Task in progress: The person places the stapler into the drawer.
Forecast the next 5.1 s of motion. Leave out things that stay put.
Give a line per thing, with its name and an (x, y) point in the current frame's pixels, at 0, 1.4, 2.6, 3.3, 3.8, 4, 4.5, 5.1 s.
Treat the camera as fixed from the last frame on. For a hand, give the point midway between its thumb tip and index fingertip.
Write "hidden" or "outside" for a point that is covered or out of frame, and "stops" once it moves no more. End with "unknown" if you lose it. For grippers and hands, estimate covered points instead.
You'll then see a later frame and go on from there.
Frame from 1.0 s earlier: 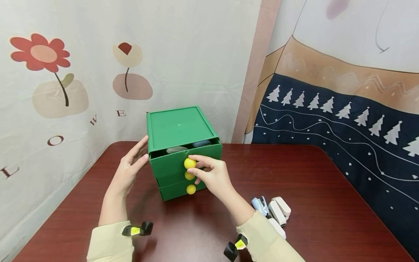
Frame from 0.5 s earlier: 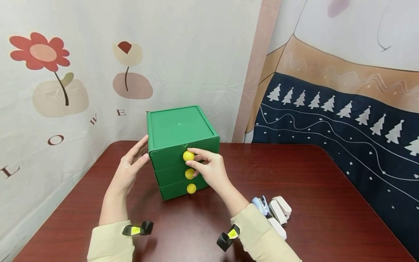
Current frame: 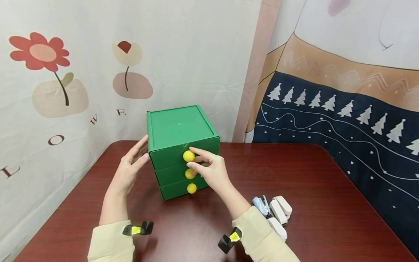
green drawer with yellow knob: (185, 173) (187, 177) (196, 204) stops
right hand: (183, 157) (184, 179) (193, 210) (212, 209) (244, 203) (256, 202) (274, 202) (278, 205)

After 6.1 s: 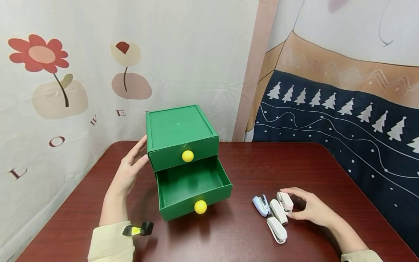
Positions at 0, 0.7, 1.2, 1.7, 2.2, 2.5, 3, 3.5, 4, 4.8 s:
pale pink stapler: (285, 202) (279, 194) (261, 184) (238, 176) (218, 170) (213, 171) (213, 175) (214, 180) stops
right hand: (278, 203) (272, 195) (255, 187) (231, 178) (211, 171) (206, 172) (205, 175) (207, 173) (230, 176) (261, 196)

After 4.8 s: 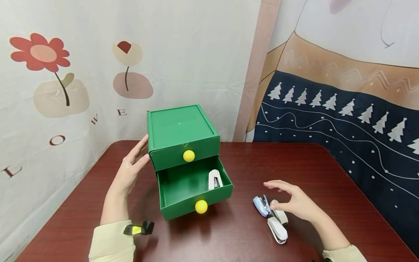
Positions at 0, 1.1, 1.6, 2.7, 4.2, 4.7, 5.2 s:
white stapler: (280, 213) (280, 213) (279, 212) (273, 196) (223, 171) (207, 170) (200, 175)
right hand: (262, 196) (274, 212) (272, 212) (266, 195) (216, 170) (199, 171) (193, 176)

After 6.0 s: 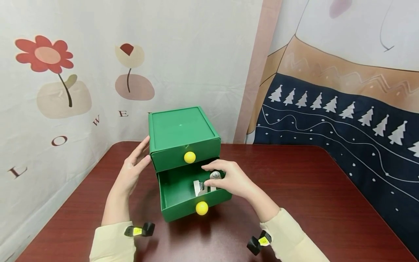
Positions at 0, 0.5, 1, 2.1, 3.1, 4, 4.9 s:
light blue stapler: (261, 210) (261, 210) (261, 210) (262, 207) (262, 204) (249, 189) (211, 180)
right hand: (198, 176) (217, 181) (234, 193) (254, 204) (252, 204) (239, 190) (202, 182)

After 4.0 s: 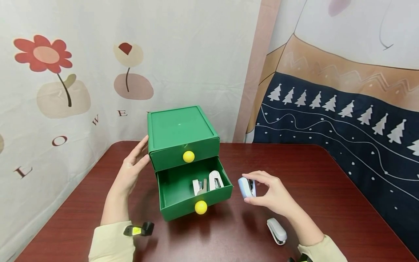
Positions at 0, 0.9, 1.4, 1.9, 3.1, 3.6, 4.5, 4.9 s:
green drawer with yellow knob: (197, 204) (197, 204) (197, 204) (197, 204) (197, 204) (197, 204) (192, 196) (189, 183)
light blue stapler: (247, 188) (209, 179) (190, 180) (179, 184) (183, 191) stops
right hand: (237, 189) (201, 181) (179, 182) (168, 186) (186, 195) (194, 211) (187, 202) (184, 187)

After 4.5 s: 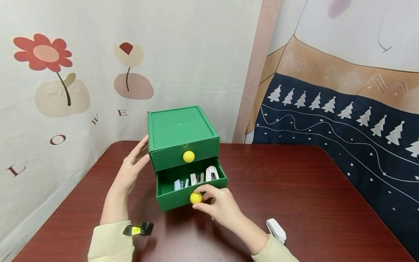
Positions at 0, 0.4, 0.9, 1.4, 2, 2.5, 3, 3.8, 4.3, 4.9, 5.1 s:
green drawer with yellow knob: (192, 196) (189, 183) (187, 175) stops
green drawer with yellow knob: hidden hidden (186, 190) (186, 190) (187, 188) (188, 190) (191, 201) (196, 215) stops
right hand: (187, 202) (184, 187) (182, 178) (184, 177) (186, 189) (185, 193) (188, 206) (193, 221) (198, 221) (224, 217) (234, 217)

